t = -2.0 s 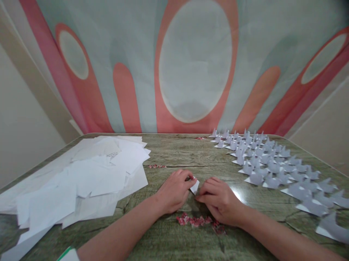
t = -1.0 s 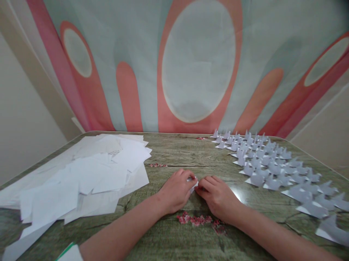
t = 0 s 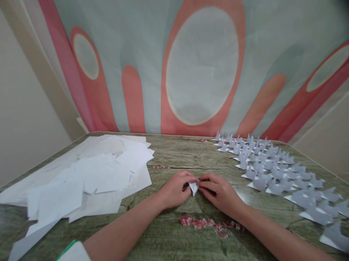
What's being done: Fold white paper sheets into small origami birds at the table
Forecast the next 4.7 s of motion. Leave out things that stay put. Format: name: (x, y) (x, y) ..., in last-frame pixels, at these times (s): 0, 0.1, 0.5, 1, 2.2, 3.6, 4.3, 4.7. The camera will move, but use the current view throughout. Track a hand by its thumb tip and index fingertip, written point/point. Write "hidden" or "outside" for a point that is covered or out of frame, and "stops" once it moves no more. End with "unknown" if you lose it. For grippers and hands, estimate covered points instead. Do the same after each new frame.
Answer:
left hand: (190, 187)/(201, 184) (190, 187)/(202, 182) (191, 188)/(202, 181) (190, 186)/(200, 181) (190, 182)/(192, 174) (195, 186)/(197, 180) (197, 181)/(196, 179) (197, 182)/(196, 180)
right hand: (202, 189)/(196, 185) (202, 189)/(196, 186) (203, 190)/(196, 189) (200, 186)/(193, 184) (198, 181)/(193, 181) (198, 182)/(193, 182) (201, 184)/(194, 177) (202, 183)/(194, 177)

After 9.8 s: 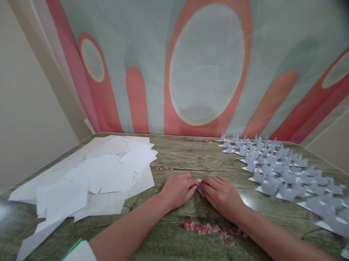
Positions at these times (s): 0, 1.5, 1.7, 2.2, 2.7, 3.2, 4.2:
right hand: (203, 188)/(200, 188) (206, 188)/(207, 190) (206, 187)/(208, 190) (212, 185)/(208, 186) (213, 187)/(201, 187) (209, 187)/(198, 186) (205, 191)/(197, 186)

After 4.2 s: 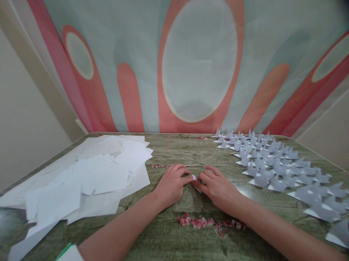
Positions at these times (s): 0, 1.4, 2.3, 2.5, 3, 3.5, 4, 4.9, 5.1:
left hand: (186, 183)/(196, 181) (189, 185)/(194, 178) (193, 194)/(197, 186) (193, 193)/(197, 184) (192, 192)/(197, 183) (192, 191)/(197, 183) (190, 190)/(198, 185) (195, 188)/(196, 183) (196, 190)/(197, 184)
right hand: (200, 187)/(192, 182) (209, 198)/(199, 192) (214, 180)/(199, 178) (214, 179)/(200, 179) (213, 179)/(199, 178) (212, 179)/(197, 177) (207, 182)/(193, 178) (204, 188)/(192, 182) (203, 190)/(193, 181)

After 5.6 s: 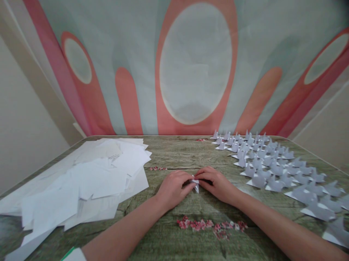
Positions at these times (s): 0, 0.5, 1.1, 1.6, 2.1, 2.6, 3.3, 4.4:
left hand: (196, 185)/(196, 182) (194, 184)/(196, 177) (194, 185)/(197, 178) (194, 185)/(196, 179) (192, 183)/(194, 172) (191, 183)/(192, 169) (189, 186)/(188, 183) (195, 192)/(199, 180)
right hand: (198, 182)/(193, 182) (198, 177)/(197, 180) (197, 177)/(198, 178) (198, 182)/(195, 184) (197, 184)/(196, 183) (196, 186)/(192, 181) (198, 187)/(193, 186) (201, 188)/(196, 189)

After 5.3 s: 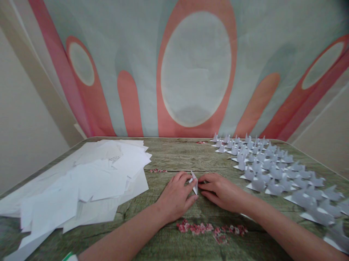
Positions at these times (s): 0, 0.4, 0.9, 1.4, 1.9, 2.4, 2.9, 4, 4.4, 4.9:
small folded white origami paper: (195, 183) (194, 183) (195, 184) (194, 184) (194, 183) (196, 183) (200, 179) stops
left hand: (197, 198)/(201, 182) (197, 198)/(199, 183) (199, 199)/(199, 185) (199, 198)/(197, 186) (193, 186)/(192, 179) (199, 182)/(196, 179) (202, 176)/(201, 179) (203, 178)/(201, 180) (203, 176)/(202, 179) (202, 174)/(198, 177)
right hand: (203, 193)/(196, 192) (206, 184)/(195, 181) (208, 187)/(193, 183) (202, 190)/(195, 185) (201, 187)/(196, 185) (201, 183)/(200, 182) (204, 178)/(201, 182) (206, 182)/(205, 183) stops

